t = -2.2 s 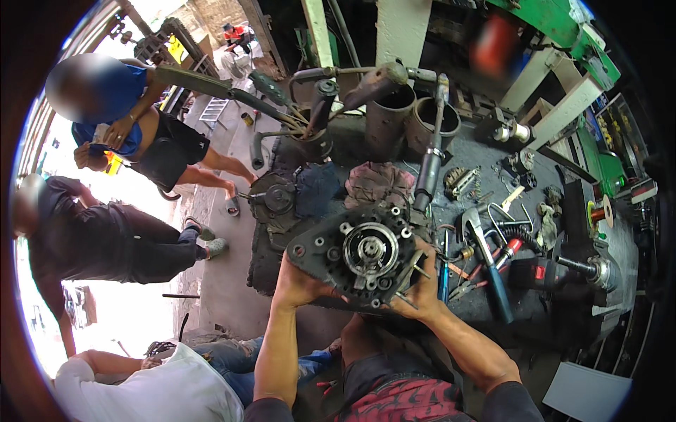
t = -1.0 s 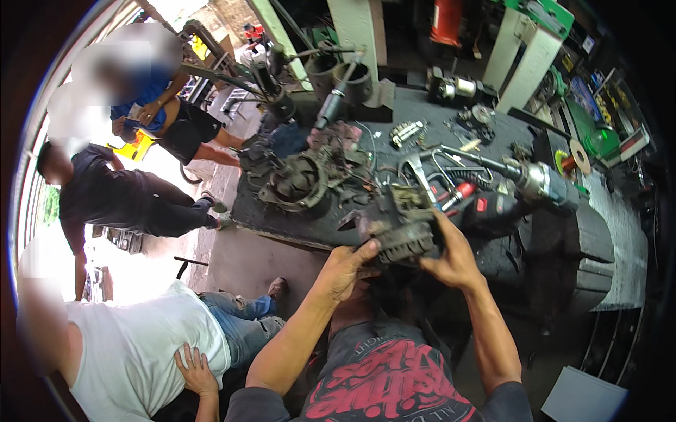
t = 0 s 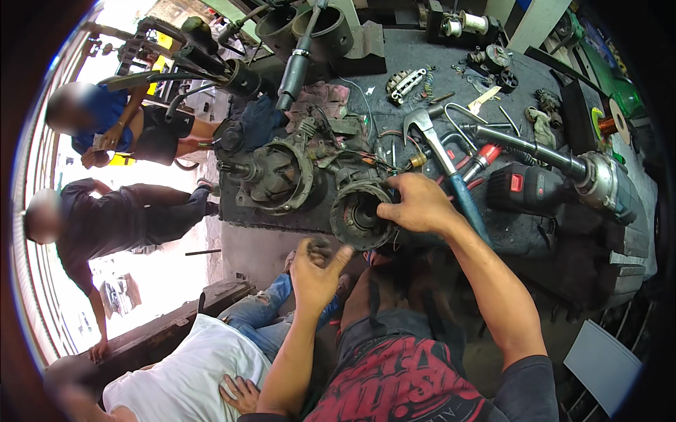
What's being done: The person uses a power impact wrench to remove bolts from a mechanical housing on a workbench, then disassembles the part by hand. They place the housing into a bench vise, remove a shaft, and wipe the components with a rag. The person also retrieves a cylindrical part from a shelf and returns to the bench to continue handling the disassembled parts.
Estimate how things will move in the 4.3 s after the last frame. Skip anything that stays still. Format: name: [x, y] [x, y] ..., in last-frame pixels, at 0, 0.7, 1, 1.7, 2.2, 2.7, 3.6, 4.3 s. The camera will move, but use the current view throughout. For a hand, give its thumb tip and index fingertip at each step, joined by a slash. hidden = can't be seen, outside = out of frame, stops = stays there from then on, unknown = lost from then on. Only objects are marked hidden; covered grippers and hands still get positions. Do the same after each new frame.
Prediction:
alternator rear housing with stator: [362, 214] [356, 216] [357, 215] [378, 206] [380, 219] [378, 234] [376, 255] [377, 260]
left hand: [348, 246]/[328, 240] [372, 250]/[328, 202] [371, 250]/[323, 198] [395, 242]/[344, 180] [394, 246]/[352, 184] [394, 263]/[352, 196] [393, 283]/[354, 220] [403, 282]/[358, 238]
right hand: [381, 211]/[390, 195] [379, 204]/[390, 188] [393, 214]/[398, 214] [423, 215]/[409, 196] [425, 233]/[408, 214] [421, 247]/[404, 228] [424, 268]/[403, 244] [421, 268]/[404, 245]

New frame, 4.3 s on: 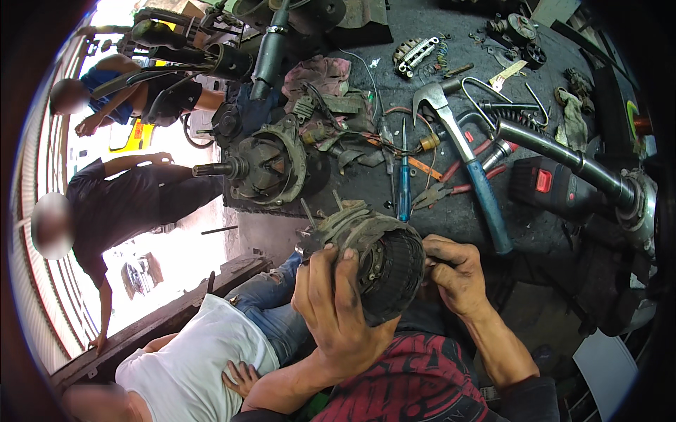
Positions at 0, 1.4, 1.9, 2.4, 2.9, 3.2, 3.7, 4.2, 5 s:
alternator rear housing with stator: [375, 264] [346, 286] [337, 298] [323, 303] [295, 317] [285, 324] [268, 326] [248, 313] [254, 317]
left hand: [402, 290]/[346, 249] [387, 293]/[322, 249] [378, 312]/[325, 266] [364, 312]/[300, 264] [354, 311]/[295, 261] [345, 317]/[294, 258] [315, 349]/[317, 334] [289, 318]/[301, 304] [282, 313]/[291, 296]
right hand: [426, 271]/[408, 245] [418, 261]/[401, 245] [409, 271]/[388, 260] [403, 277]/[379, 265] [386, 277]/[370, 257] [362, 288]/[352, 240] [447, 278]/[450, 244] [473, 280]/[478, 256] [465, 276]/[468, 250]

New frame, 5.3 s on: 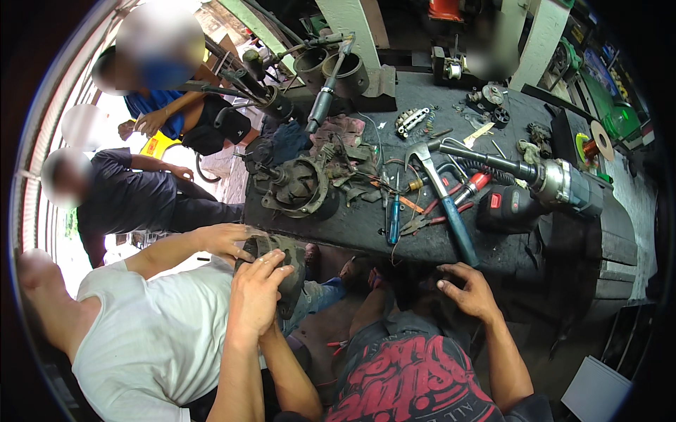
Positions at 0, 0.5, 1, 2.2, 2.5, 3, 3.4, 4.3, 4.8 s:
alternator rear housing with stator: [280, 266] [245, 250] [237, 237] [217, 221] [217, 221] [217, 221] [217, 221] hidden hidden
alternator front housing with rotor and shaft: [295, 187] [295, 187] [295, 187] [292, 187] [290, 182] [287, 215] [321, 390] outside outside
left hand: [278, 289]/[288, 269] [233, 254]/[242, 228] [241, 221]/[229, 207] [297, 218]/[304, 209] [291, 209]/[302, 201] [266, 244]/[271, 218] [298, 385]/[305, 347] outside outside
right hand: [440, 286]/[442, 268] [433, 286]/[432, 270] [429, 284]/[431, 267] [297, 208]/[314, 157] [299, 202]/[313, 157] [310, 205]/[330, 176] [352, 386]/[342, 343] [331, 369]/[335, 363] [305, 364]/[305, 360]

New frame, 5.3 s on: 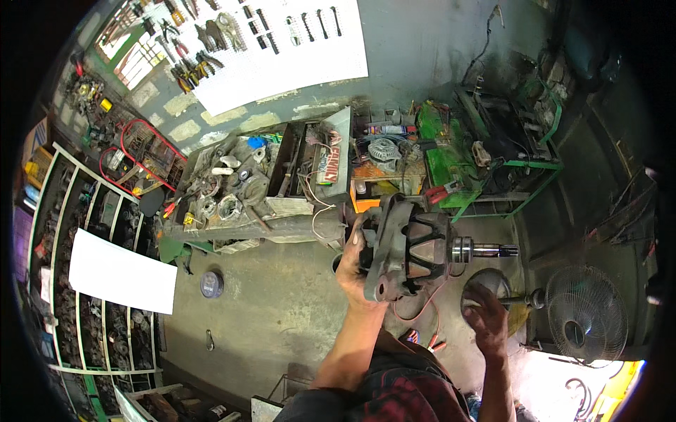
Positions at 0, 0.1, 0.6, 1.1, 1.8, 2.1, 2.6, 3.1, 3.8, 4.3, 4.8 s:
alternator front housing with rotor and shaft: [407, 250] [392, 249] [321, 249] [318, 232] [447, 179] [466, 158] [464, 138] [485, 126] [512, 118] [517, 94] [527, 89]
metal clamp with black cable: [496, 15] [496, 15] [496, 15] [496, 15] [496, 15] [496, 15] [496, 15] [495, 14] [490, 26] [527, 32] [534, 37]
left hand: [349, 242]/[368, 210] [330, 247]/[353, 209] [259, 260]/[276, 214] [263, 234]/[292, 204] [413, 165]/[437, 150] [436, 139]/[456, 133] [429, 122]/[455, 121] [478, 123]/[470, 120] [507, 115]/[497, 109] [507, 92]/[506, 87] [515, 85]/[515, 83]
right hand: [463, 315]/[473, 286] [438, 306]/[454, 262] [353, 295]/[365, 239] [353, 263]/[366, 224] [562, 178]/[546, 176] [615, 149]/[606, 141] [565, 91]/[557, 95] [491, 15]/[481, 14] [476, 32]/[486, 38] [516, 34]/[515, 38] [524, 39]/[521, 42]

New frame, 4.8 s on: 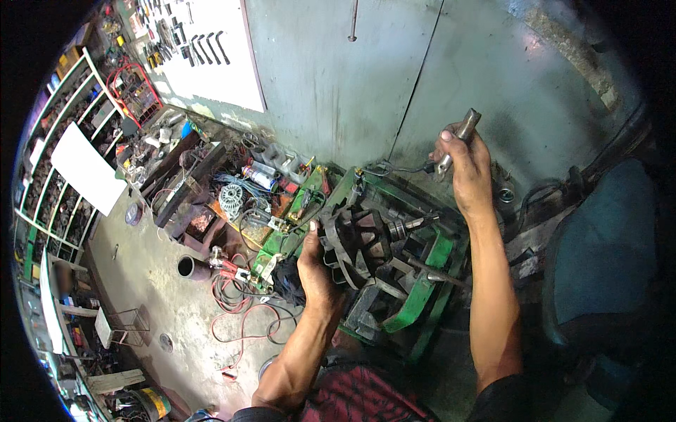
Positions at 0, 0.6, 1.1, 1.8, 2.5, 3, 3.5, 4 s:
alternator front housing with rotor and shaft: [357, 245] [368, 245] [372, 246] [369, 248] [368, 248] [369, 248] [368, 248] [342, 234]
metal clamp with black cable: [461, 135] [427, 163] [418, 162] [412, 174] [410, 173] [411, 174] [412, 173] [443, 103]
left hand: [307, 227]/[334, 220] [324, 225]/[343, 220] [330, 227]/[344, 221] [326, 230]/[340, 226] [326, 229]/[341, 225] [327, 230]/[341, 224] [323, 229]/[342, 221] [299, 218]/[320, 213]
right hand: [444, 132]/[442, 137] [405, 176]/[415, 169] [394, 182]/[403, 171] [390, 195]/[407, 189] [389, 196]/[414, 193] [389, 194]/[408, 186] [390, 193]/[405, 184] [419, 110]/[434, 108]

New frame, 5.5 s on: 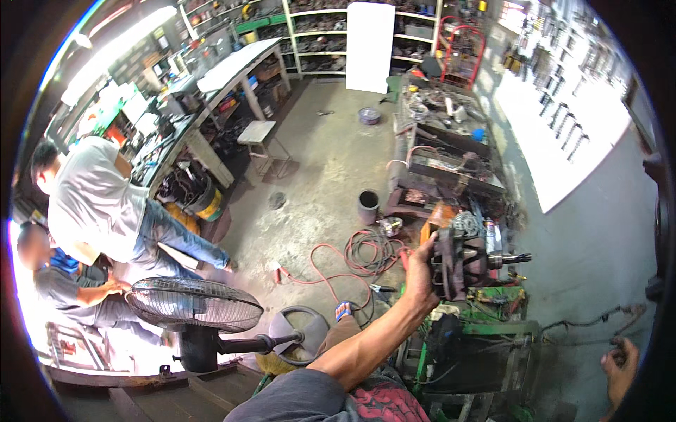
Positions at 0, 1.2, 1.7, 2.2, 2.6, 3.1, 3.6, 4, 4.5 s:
alternator front housing with rotor and shaft: [462, 263] [245, 128] [209, 134] [158, 150] [125, 176] [125, 190] stops
left hand: [434, 236]/[457, 235] [223, 129]/[227, 130] [193, 138]/[196, 140] [179, 198]/[184, 205] [215, 216]/[222, 218] [209, 205]/[216, 206] [207, 200]/[214, 202] [207, 202]/[213, 205] [209, 214]/[214, 218]
right hand: [602, 363]/[621, 341] [249, 112]/[249, 124] [208, 122]/[210, 130] [150, 141]/[153, 144] [124, 174]/[125, 171] [127, 188]/[121, 186] [140, 172]/[140, 173] [139, 170]/[140, 173] [164, 158]/[165, 161]

